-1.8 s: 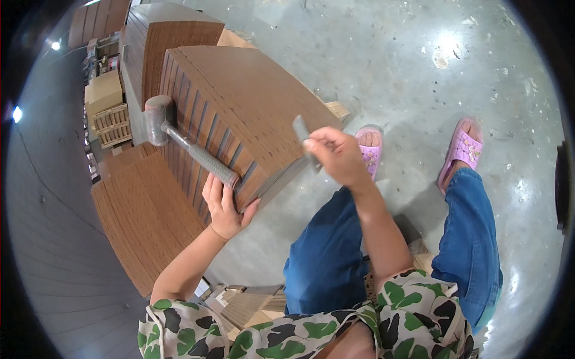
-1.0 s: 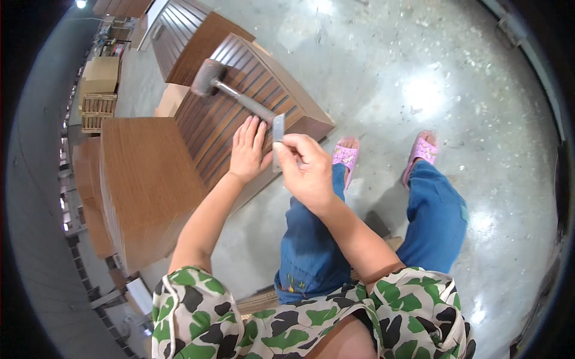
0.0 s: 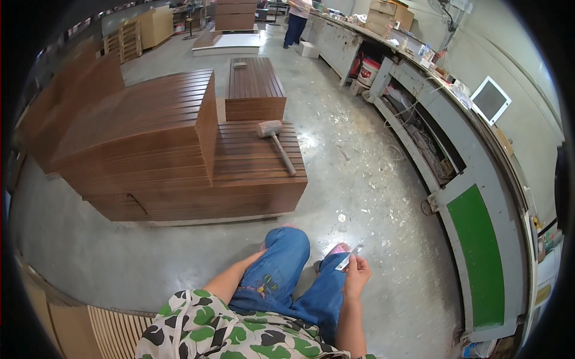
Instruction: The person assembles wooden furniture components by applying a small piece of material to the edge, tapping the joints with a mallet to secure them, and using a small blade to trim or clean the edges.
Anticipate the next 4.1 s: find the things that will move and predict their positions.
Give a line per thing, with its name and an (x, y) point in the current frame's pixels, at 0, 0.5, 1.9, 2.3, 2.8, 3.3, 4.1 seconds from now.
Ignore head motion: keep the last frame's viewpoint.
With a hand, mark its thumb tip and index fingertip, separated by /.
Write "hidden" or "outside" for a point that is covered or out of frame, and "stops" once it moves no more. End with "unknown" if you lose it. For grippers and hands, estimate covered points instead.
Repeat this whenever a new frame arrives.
small metal utility blade: (349, 257) (339, 250) (360, 214) (364, 214) (336, 218) (287, 221) (292, 206)
left hand: (271, 254)/(271, 262) (254, 255)/(254, 265) (289, 199)/(289, 193) (290, 199)/(293, 196) (284, 178)/(283, 167) (263, 194)/(273, 171) (260, 194)/(271, 170)
right hand: (353, 255)/(350, 257) (341, 248)/(339, 249) (363, 213)/(360, 214) (365, 215)/(362, 216) (338, 217)/(339, 216) (289, 219)/(288, 221) (293, 205)/(291, 205)

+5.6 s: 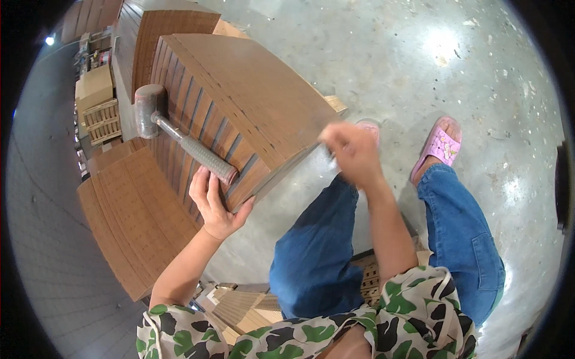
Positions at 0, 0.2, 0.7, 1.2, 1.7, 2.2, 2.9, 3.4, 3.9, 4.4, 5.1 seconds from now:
small metal utility blade: (327, 149) (316, 153) (275, 168) (349, 126) (310, 138) (315, 134) (323, 128) (290, 148) (350, 123) (276, 158) (294, 128)
left hand: (248, 198)/(215, 172) (248, 202)/(213, 177) (249, 199)/(214, 173) (245, 199)/(211, 176) (241, 200)/(209, 176) (241, 200)/(210, 176) (257, 189)/(223, 164) (251, 187)/(217, 163) (249, 198)/(217, 175) (250, 186)/(216, 162) (247, 190)/(213, 165)
right hand: (326, 140)/(326, 136) (317, 147)/(317, 145) (274, 181)/(278, 172) (350, 122)/(349, 125) (310, 141)/(312, 139) (305, 156)/(308, 151) (324, 129)/(325, 131) (286, 151)/(285, 146) (349, 120)/(351, 122) (277, 160)/(278, 152) (299, 133)/(299, 135)

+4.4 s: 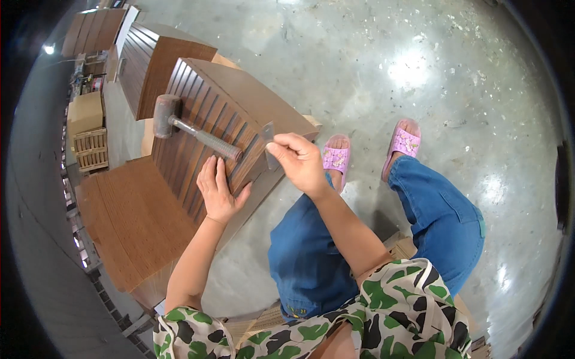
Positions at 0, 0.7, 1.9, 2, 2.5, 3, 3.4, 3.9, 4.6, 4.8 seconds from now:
small metal utility blade: (270, 146) (282, 130) (380, 118) (380, 118) (380, 116) (381, 121) (376, 112) (389, 109) (398, 122) (366, 118)
left hand: (247, 184)/(221, 160) (244, 188)/(218, 162) (291, 135)/(290, 123) (287, 126)/(288, 115) (302, 133)/(301, 122) (315, 134)/(311, 130) (301, 144)/(300, 128) (284, 165)/(296, 144) (320, 147)/(323, 135) (309, 154)/(306, 145)
right hand: (272, 147)/(272, 143) (285, 133)/(286, 136) (385, 104)/(381, 105) (383, 105)/(379, 106) (383, 108)/(379, 108) (384, 116)/(381, 116) (380, 104)/(378, 105) (392, 102)/(390, 102) (398, 115)/(399, 118) (365, 111)/(368, 113)

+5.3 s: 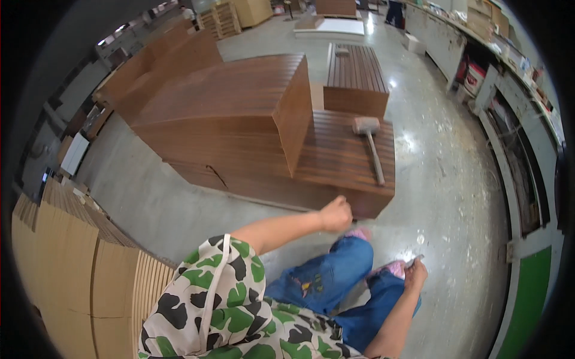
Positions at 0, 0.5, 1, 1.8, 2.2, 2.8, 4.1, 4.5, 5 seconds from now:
small metal utility blade: (413, 261) (385, 240) (367, 227) (373, 236) (373, 235) (382, 225) (379, 218) (382, 218) (374, 227)
left hand: (344, 224)/(341, 221) (366, 199)/(377, 175) (356, 201)/(371, 180) (368, 206)/(376, 187) (365, 205)/(373, 186) (361, 201)/(375, 181) (350, 197)/(361, 183) (357, 199)/(370, 178) (360, 201)/(373, 181)
right hand: (417, 258)/(415, 260) (388, 238)/(386, 239) (369, 225)/(369, 226) (378, 231)/(375, 233) (376, 228)/(375, 229) (383, 223)/(380, 223) (381, 217)/(379, 218) (384, 219)/(383, 218) (375, 226)/(374, 227)

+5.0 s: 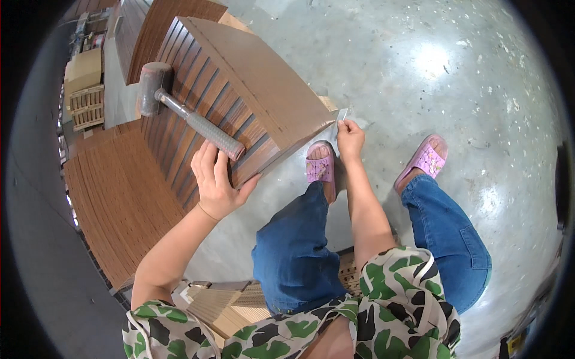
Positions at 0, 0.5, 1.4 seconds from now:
small metal utility blade: (340, 122) (330, 113) (322, 132)
right hand: (338, 121)/(339, 121) (326, 119)/(327, 115) (327, 126)/(328, 126)

